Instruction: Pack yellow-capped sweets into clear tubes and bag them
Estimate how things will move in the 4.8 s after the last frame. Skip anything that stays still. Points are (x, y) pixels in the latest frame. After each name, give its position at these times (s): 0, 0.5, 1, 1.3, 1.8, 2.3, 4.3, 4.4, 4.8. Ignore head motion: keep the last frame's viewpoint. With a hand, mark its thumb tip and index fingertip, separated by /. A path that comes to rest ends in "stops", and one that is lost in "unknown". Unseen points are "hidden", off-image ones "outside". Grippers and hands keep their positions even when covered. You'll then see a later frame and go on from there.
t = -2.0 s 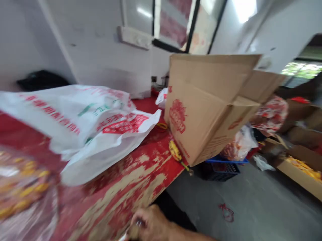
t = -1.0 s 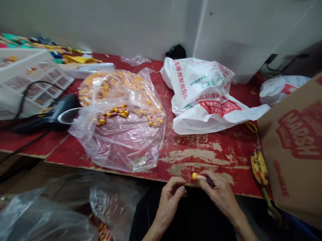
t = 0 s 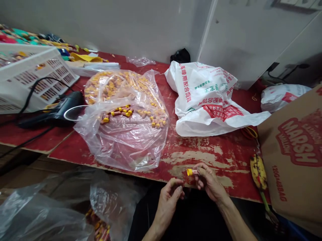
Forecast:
yellow-capped sweet in clear tube: (193, 172) (186, 185) (185, 181) (185, 179) (90, 190) hidden hidden hidden hidden
yellow-capped pink sweet: hidden hidden hidden hidden hidden hidden (137, 151) (138, 151) (157, 159)
left hand: (183, 186)/(184, 184) (181, 184)/(181, 179) (179, 184)/(180, 181) (169, 185)/(175, 177) (72, 204)/(79, 197) (74, 217)/(75, 215) (139, 152)/(142, 147) (138, 152)/(140, 148) (156, 161)/(151, 157)
right hand: (196, 168)/(195, 170) (185, 187)/(183, 186) (191, 168)/(194, 171) (186, 177)/(187, 174) (168, 186)/(167, 178) (188, 169)/(185, 165) unknown

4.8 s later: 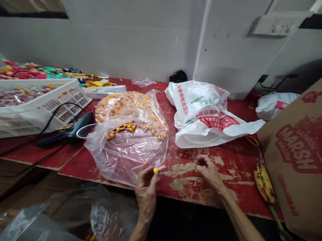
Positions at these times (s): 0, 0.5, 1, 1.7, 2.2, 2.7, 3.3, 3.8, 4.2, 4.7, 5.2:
yellow-capped pink sweet: (156, 171) (181, 181) (187, 190) (186, 192) (183, 193) (181, 191) (182, 192) (181, 190) stops
clear plastic tube: (197, 163) (200, 188) (196, 195) (194, 197) (192, 197) (190, 194) (190, 194) (189, 193) stops
left hand: (156, 173)/(152, 169) (178, 184)/(174, 178) (183, 191)/(184, 188) (180, 192)/(183, 190) (177, 191)/(178, 189) (176, 189)/(177, 187) (177, 192)/(177, 192) (176, 191)/(176, 188) stops
right hand: (197, 164)/(195, 160) (198, 190)/(193, 181) (192, 198)/(188, 189) (188, 198)/(185, 192) (188, 195)/(185, 192) (188, 196)/(187, 191) (189, 195)/(188, 189) (188, 196)/(187, 188) (189, 194)/(189, 192) (188, 195)/(188, 197) (188, 196)/(187, 194)

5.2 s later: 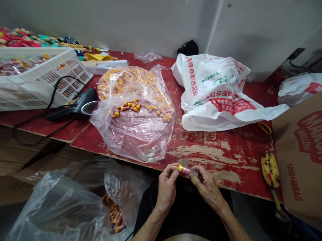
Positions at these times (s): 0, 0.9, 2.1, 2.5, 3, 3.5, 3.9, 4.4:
yellow-capped pink sweet: (184, 169) (184, 170) (185, 171) (184, 170) (185, 172) (187, 173) stops
left hand: (179, 169)/(179, 166) (180, 170)/(180, 167) (180, 170)/(180, 168) (180, 170)/(179, 167) (180, 170)/(179, 168) (182, 172)/(182, 170) (183, 174)/(184, 172) (185, 175)/(186, 173)
right hand: (192, 174)/(191, 173) (192, 174)/(191, 173) (191, 174)/(190, 178) (192, 174)/(190, 180) (191, 176)/(189, 176) (189, 179)/(189, 173) (189, 178)/(189, 175) (191, 173)/(192, 179)

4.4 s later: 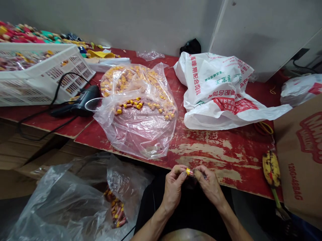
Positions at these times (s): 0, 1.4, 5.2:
yellow-capped pink sweet: (190, 172) (198, 170) hidden
clear plastic tube: (193, 173) (200, 170) hidden
left hand: (187, 172)/(188, 170) (190, 170)/(192, 169) (182, 175)/(185, 179)
right hand: (193, 170)/(194, 176) (202, 170)/(199, 170) (210, 167)/(210, 168)

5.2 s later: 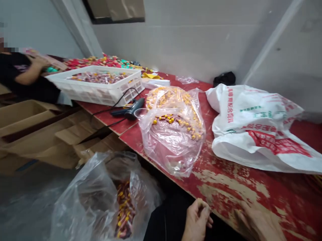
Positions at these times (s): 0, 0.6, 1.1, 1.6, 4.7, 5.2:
yellow-capped pink sweet: hidden (216, 208) (114, 193) hidden hidden hidden
clear plastic tube: hidden (220, 211) (116, 191) hidden hidden hidden
yellow-capped pink sweet: hidden hidden hidden hidden (185, 158) (215, 185)
left hand: (211, 205)/(211, 212) (215, 205)/(214, 201) (123, 189)/(122, 187) (156, 155)/(157, 153) (185, 160)/(184, 156) (214, 189)/(208, 182)
right hand: (240, 210)/(239, 211) (222, 208)/(218, 209) (222, 208)/(217, 201) (250, 163)/(247, 160) unknown

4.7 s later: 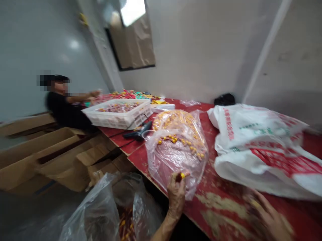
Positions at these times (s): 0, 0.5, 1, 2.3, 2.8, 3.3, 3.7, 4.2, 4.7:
yellow-capped pink sweet: (184, 175) (215, 207) (223, 223) (218, 230) (217, 232) (216, 234) (218, 228) (222, 230) (222, 231)
clear plastic tube: hidden (237, 219) (238, 230) (231, 239) (230, 238) (230, 237) (229, 237) (232, 238) (233, 238)
left hand: (184, 178)/(184, 174) (214, 211)/(208, 203) (221, 225)/(215, 217) (217, 231)/(215, 224) unknown

